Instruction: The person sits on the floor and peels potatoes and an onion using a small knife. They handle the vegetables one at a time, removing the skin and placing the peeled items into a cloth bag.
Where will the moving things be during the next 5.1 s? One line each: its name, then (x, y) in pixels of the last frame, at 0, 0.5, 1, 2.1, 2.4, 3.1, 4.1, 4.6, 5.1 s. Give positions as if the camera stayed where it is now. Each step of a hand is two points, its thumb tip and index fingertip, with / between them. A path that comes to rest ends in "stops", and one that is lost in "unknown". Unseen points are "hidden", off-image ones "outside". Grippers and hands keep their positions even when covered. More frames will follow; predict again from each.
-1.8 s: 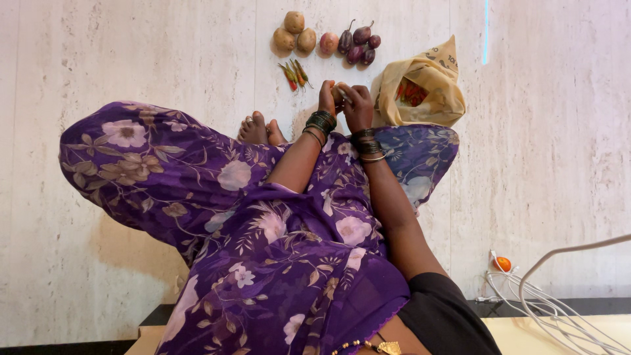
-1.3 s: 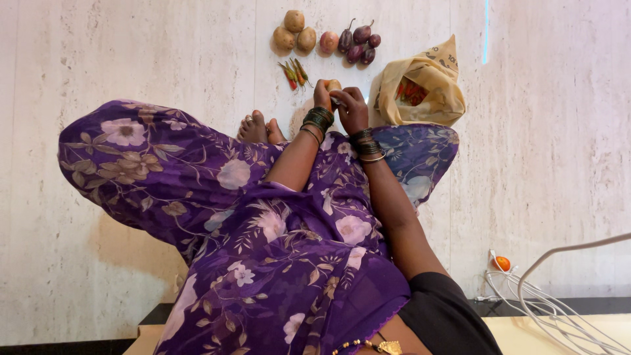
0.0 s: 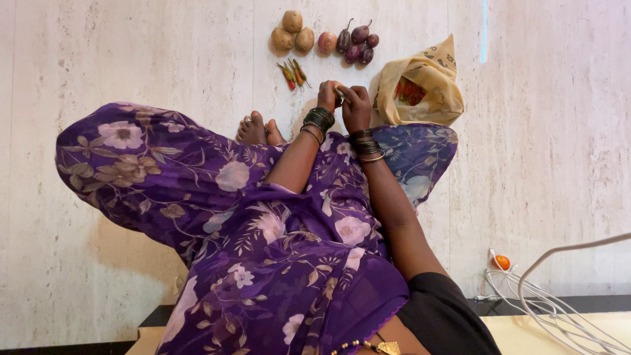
left hand: (332, 74)/(337, 77) (334, 74)/(343, 88) (340, 70)/(349, 87) (328, 69)/(345, 89) (336, 70)/(349, 90) (339, 73)/(347, 86) (330, 74)/(341, 77) (332, 72)/(340, 76) (336, 75)/(343, 81)

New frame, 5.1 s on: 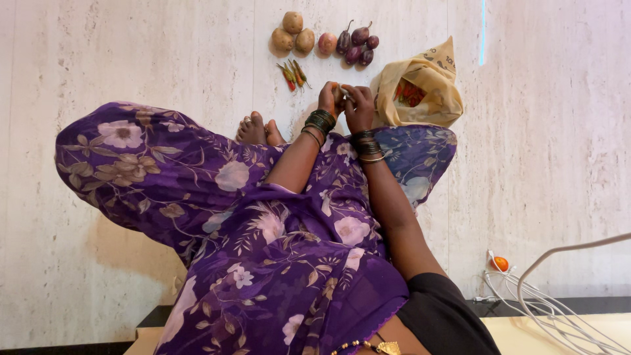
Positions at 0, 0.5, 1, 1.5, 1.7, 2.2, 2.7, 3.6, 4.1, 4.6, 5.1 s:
left hand: (336, 76)/(342, 82) (340, 78)/(347, 88) (334, 75)/(341, 85) (331, 72)/(339, 85) (339, 73)/(345, 88) (327, 69)/(340, 81) (323, 70)/(338, 72) (327, 71)/(343, 77) (315, 67)/(332, 74) (317, 65)/(336, 74) (320, 66)/(338, 78)
right hand: (350, 100)/(346, 86) (354, 95)/(352, 83) (348, 100)/(343, 89) (344, 101)/(340, 93) (353, 94)/(350, 86) (345, 101)/(340, 93) (342, 103)/(336, 94) (348, 96)/(345, 87) (338, 103)/(332, 92) (340, 102)/(334, 89) (347, 96)/(344, 84)

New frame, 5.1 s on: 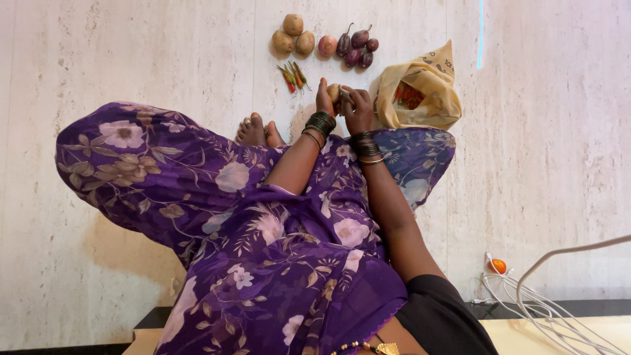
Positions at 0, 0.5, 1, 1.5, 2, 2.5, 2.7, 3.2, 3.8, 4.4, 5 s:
small tan potato: (333, 93) (338, 97) (337, 95) (326, 92) (331, 93) (344, 97) (330, 92) (347, 97) stops
left hand: (321, 69)/(339, 80) (328, 68)/(343, 79) (324, 66)/(340, 80) (311, 71)/(324, 83) (321, 70)/(331, 86) (346, 77)/(344, 78) (321, 71)/(330, 83) (350, 82)/(348, 75) stops
right hand: (347, 99)/(345, 86) (350, 96)/(347, 85) (345, 99)/(341, 87) (336, 104)/(331, 94) (343, 103)/(336, 93) (354, 96)/(351, 85) (340, 103)/(335, 94) (356, 93)/(353, 85) stops

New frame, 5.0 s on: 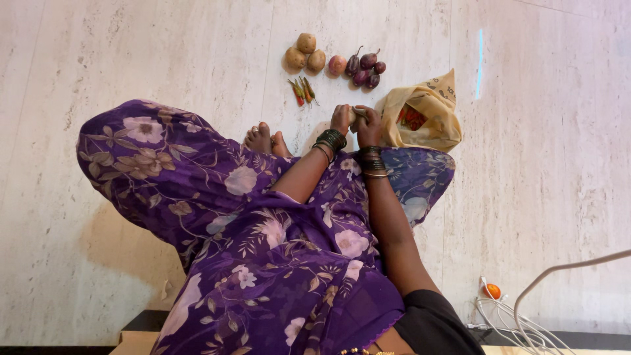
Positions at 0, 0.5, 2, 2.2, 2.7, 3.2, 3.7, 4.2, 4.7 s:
small tan potato: (352, 115) (341, 109) (348, 115) (334, 110) (340, 112) (348, 116) (353, 117) (345, 113) (336, 110)
small knife: (359, 111) (347, 114) (357, 113) (342, 118) (347, 115) (357, 113) (361, 113) (352, 113) (344, 118)
left hand: (354, 101)/(354, 95) (340, 93)/(343, 95) (345, 93)/(351, 101) (330, 93)/(338, 99) (334, 95)/(335, 103) (346, 97)/(349, 107) (359, 101)/(358, 96) (342, 93)/(346, 96) (329, 93)/(337, 98)
right hand: (360, 115)/(358, 107) (348, 118)/(346, 110) (357, 114)/(356, 106) (344, 121)/(340, 113) (348, 118)/(347, 110) (356, 114)/(356, 106) (361, 110)/(359, 105) (352, 116)/(351, 108) (344, 122)/(341, 114)

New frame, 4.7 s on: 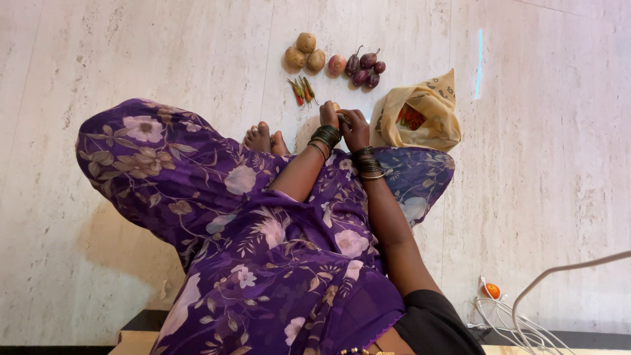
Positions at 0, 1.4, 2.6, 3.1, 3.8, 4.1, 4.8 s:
small tan potato: (335, 109) (350, 114) (352, 115) (349, 113) (351, 114) (340, 108) (344, 110)
small knife: (343, 117) (359, 112) (361, 112) (359, 110) (362, 112) (343, 119) (348, 115)
left hand: (328, 92)/(336, 98) (356, 100)/(352, 99) (359, 99)/(353, 100) (348, 93)/(355, 104) (348, 95)/(356, 104) (332, 88)/(345, 94) (337, 85)/(349, 99)
right hand: (343, 121)/(340, 113) (358, 111)/(358, 105) (360, 111)/(359, 104) (358, 110)/(358, 103) (361, 111)/(361, 105) (343, 123)/(340, 113) (351, 119)/(348, 110)

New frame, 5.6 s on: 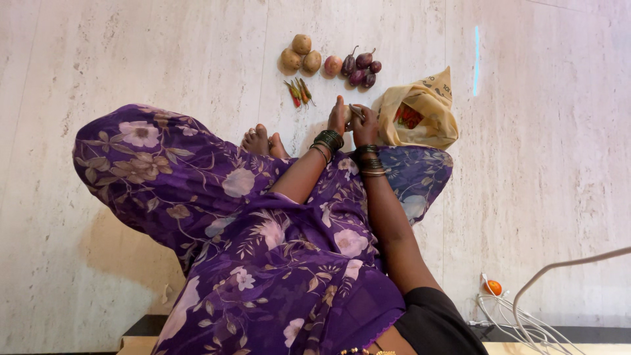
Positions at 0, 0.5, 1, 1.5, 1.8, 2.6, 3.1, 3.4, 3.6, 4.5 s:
small tan potato: (347, 113) (346, 114) (342, 114) (341, 114) (337, 113) (337, 114) (334, 110) (349, 117) (333, 109) (351, 118)
small knife: (356, 111) (356, 112) (351, 112) (349, 112) (342, 116) (341, 116) (339, 115) (358, 113) (339, 119) (360, 113)
left hand: (339, 87)/(352, 102) (335, 89)/(349, 107) (330, 89)/(346, 106) (332, 92)/(348, 110) (330, 95)/(343, 105) (335, 90)/(342, 94) (328, 88)/(337, 91) (345, 98)/(351, 103) (330, 90)/(339, 96) (354, 104)/(354, 100)
right hand: (356, 112)/(355, 104) (356, 113)/(355, 105) (351, 113)/(350, 105) (351, 115)/(348, 104) (343, 119)/(340, 108) (342, 117)/(340, 110) (342, 120)/(340, 109) (358, 113)/(356, 106) (342, 123)/(338, 113) (358, 115)/(356, 107)

